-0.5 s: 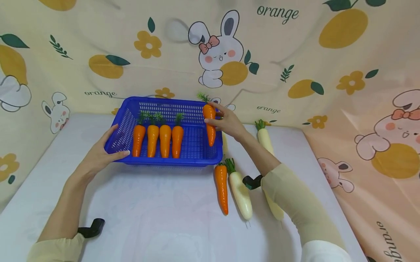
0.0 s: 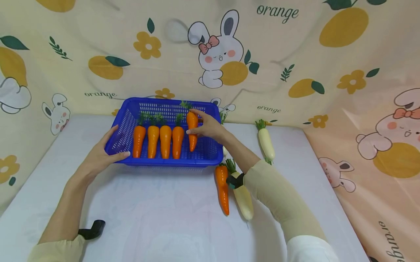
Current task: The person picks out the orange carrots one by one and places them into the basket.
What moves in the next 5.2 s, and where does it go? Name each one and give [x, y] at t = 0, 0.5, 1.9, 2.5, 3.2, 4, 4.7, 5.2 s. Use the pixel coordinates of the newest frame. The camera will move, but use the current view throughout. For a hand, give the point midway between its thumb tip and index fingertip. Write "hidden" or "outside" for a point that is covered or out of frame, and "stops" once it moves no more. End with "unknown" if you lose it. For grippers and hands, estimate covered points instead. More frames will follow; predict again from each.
orange carrot with green top: [192, 130] [187, 138] [189, 141] stops
orange carrot with green top: [222, 188] [222, 188] [222, 188] [222, 188] [222, 188] [223, 188] [229, 179] [234, 150]
right hand: [192, 121] [188, 129] [204, 131] [225, 147] [226, 170] [223, 174] [232, 164] [236, 136]

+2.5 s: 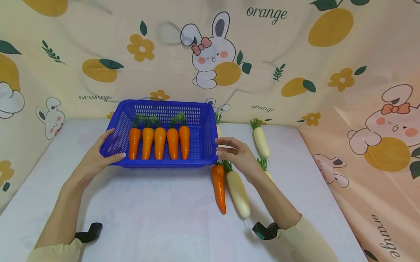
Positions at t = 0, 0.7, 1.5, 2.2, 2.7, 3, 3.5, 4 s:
orange carrot with green top: [219, 187] [219, 187] [219, 187] [225, 178] [229, 149] [221, 139] [202, 130] [192, 129]
right hand: [220, 147] [222, 169] [219, 173] [227, 163] [231, 135] [222, 124] [204, 117] [194, 116]

